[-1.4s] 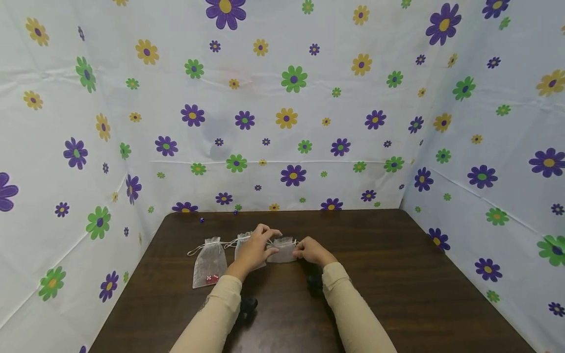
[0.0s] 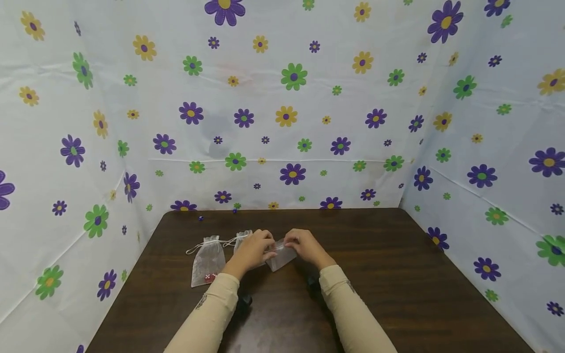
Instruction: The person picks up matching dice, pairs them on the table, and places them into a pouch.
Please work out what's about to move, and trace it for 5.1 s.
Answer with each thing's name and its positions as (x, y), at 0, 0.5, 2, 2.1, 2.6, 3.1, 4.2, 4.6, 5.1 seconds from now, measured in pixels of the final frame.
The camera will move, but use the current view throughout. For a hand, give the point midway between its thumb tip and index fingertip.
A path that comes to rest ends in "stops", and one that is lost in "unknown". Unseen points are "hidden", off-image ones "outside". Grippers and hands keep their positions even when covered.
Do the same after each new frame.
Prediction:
sheer white drawstring pouch: (282, 256) (279, 258) (281, 253) (281, 253) (281, 254) (279, 254) (266, 263) (263, 266) (262, 268)
left hand: (274, 255) (271, 258) (274, 257) (274, 256) (273, 257) (273, 258) (265, 263) (261, 264) (262, 266)
right hand: (283, 248) (287, 255) (287, 230) (285, 229) (271, 223) (255, 214) (236, 209) (234, 214) (238, 213)

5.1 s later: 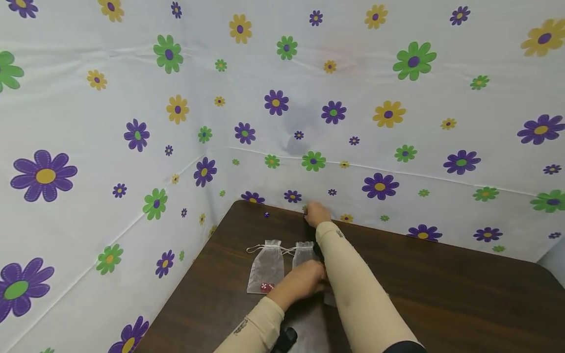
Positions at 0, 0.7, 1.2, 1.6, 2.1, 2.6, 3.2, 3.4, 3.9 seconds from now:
sheer white drawstring pouch: (328, 294) (345, 291) (344, 292) (342, 293) (342, 293) (343, 294) (344, 294) (343, 293) (338, 290)
blue die: (305, 214) (341, 214) (372, 239) (391, 276) (398, 287) (397, 286) hidden hidden hidden
left hand: (328, 292) (336, 296) (333, 300) (332, 302) (330, 302) (332, 305) (334, 309) (335, 308) (330, 304)
right hand: (306, 218) (340, 217) (371, 243) (390, 278) (397, 291) (396, 290) (361, 245) (337, 230) (299, 217)

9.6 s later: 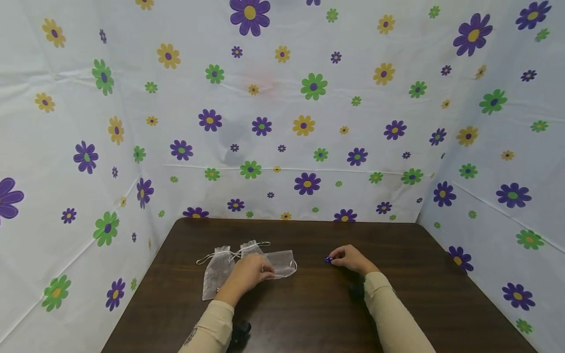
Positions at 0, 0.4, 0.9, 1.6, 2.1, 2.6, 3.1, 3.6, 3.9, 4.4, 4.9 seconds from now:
blue die: (329, 259) (330, 259) (330, 258) (333, 246) (316, 236) (300, 240) (290, 277) stops
left hand: (273, 278) (276, 281) (276, 280) (278, 274) stops
right hand: (332, 264) (332, 264) (331, 263) (332, 250) (315, 239) (298, 242) (292, 251) (316, 247) (328, 260) stops

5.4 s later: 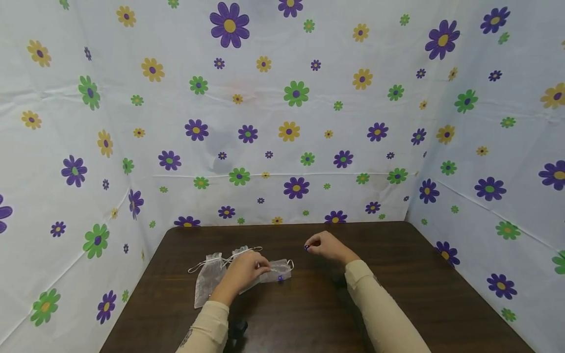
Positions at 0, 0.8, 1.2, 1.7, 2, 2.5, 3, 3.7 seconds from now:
blue die: (307, 247) (281, 247) (273, 279) (273, 279) (274, 271) (275, 281) (277, 283) (279, 288)
left hand: (269, 273) (269, 270) (267, 270) (264, 266) (265, 255) (266, 247) (263, 248) (257, 251)
right hand: (306, 251) (279, 252) (279, 262) (287, 267) (288, 255) (289, 250) (290, 246) (298, 247)

